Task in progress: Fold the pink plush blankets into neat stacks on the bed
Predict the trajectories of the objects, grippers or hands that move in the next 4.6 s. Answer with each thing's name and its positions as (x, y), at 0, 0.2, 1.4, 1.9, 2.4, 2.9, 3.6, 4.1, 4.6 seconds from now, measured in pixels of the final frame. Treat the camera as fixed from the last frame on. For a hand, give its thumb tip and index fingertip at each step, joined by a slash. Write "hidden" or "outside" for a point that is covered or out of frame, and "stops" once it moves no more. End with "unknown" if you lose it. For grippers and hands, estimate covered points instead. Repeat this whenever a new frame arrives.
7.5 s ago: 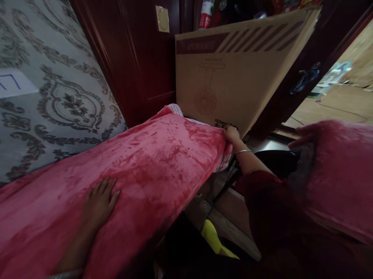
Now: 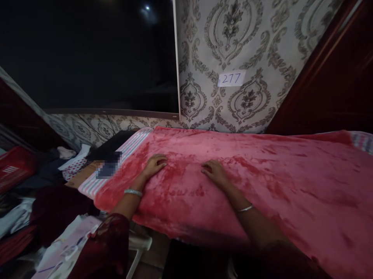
pink plush blanket: (239, 174) (240, 175) (234, 168) (229, 171) (219, 169) (223, 168) (228, 170) (242, 173) (247, 172)
left hand: (166, 163)/(168, 161) (165, 165)/(167, 163) (162, 158)/(163, 161) (164, 160)/(165, 162) (143, 156)/(145, 155) (129, 154)/(129, 152) (149, 161)/(152, 161) (167, 166)/(171, 159) (193, 164)/(192, 167)
right hand: (202, 169)/(201, 167) (202, 171)/(202, 169) (197, 173)/(199, 168) (203, 169)/(201, 172) (202, 169)/(200, 172) (202, 170)/(200, 172) (201, 167)/(199, 170) (199, 166)/(197, 167) (209, 160)/(206, 159)

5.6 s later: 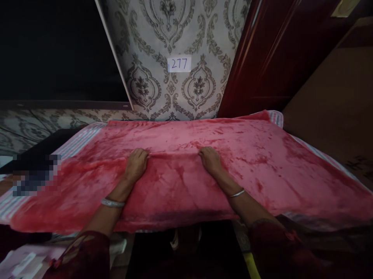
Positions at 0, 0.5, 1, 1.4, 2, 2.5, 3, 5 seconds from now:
pink plush blanket: (189, 159) (188, 159) (189, 157) (194, 160) (193, 163) (191, 169) (195, 189) (169, 168)
left hand: (148, 155)/(150, 157) (147, 156)/(148, 158) (150, 156)/(149, 157) (136, 164)/(136, 164) (92, 162)/(99, 161) (75, 161)/(83, 158) (65, 180)/(46, 184) unknown
right hand: (200, 153)/(197, 155) (199, 153)/(199, 155) (197, 156)/(200, 159) (199, 159)/(203, 161) (199, 160)/(203, 162) (207, 155)/(207, 157) (235, 153)/(236, 154) (325, 125)/(314, 120)

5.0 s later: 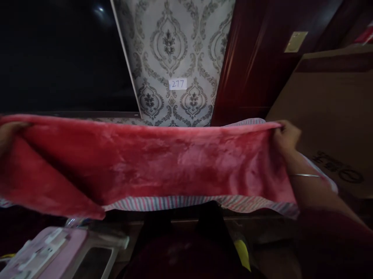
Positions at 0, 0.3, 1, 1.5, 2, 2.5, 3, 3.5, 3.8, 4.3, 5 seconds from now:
pink plush blanket: (169, 163) (175, 163) (197, 163) (198, 163) (188, 156) (192, 159) (193, 158) (195, 159) (195, 159) (197, 160) (196, 163)

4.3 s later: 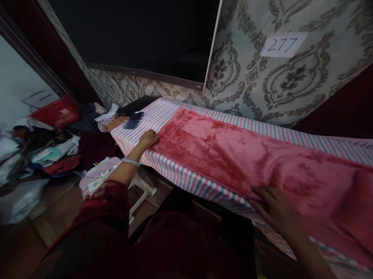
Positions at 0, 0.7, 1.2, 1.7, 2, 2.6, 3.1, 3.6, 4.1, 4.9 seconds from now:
pink plush blanket: (254, 163) (250, 165) (244, 163) (243, 167) (241, 161) (231, 154) (227, 153) (228, 151) (218, 144) (217, 139)
left hand: (158, 136)/(155, 136) (155, 138)/(151, 139) (173, 115)/(167, 118) (180, 109)/(179, 108) (172, 99)/(171, 95) (160, 114)/(156, 119) (140, 128)/(140, 127) unknown
right hand: (251, 199)/(250, 190) (253, 199)/(242, 188) (250, 200)/(241, 189) (249, 196)/(242, 185) (243, 188)/(232, 174) (227, 181)/(220, 176) (226, 182)/(219, 175) (222, 180)/(217, 171) outside outside

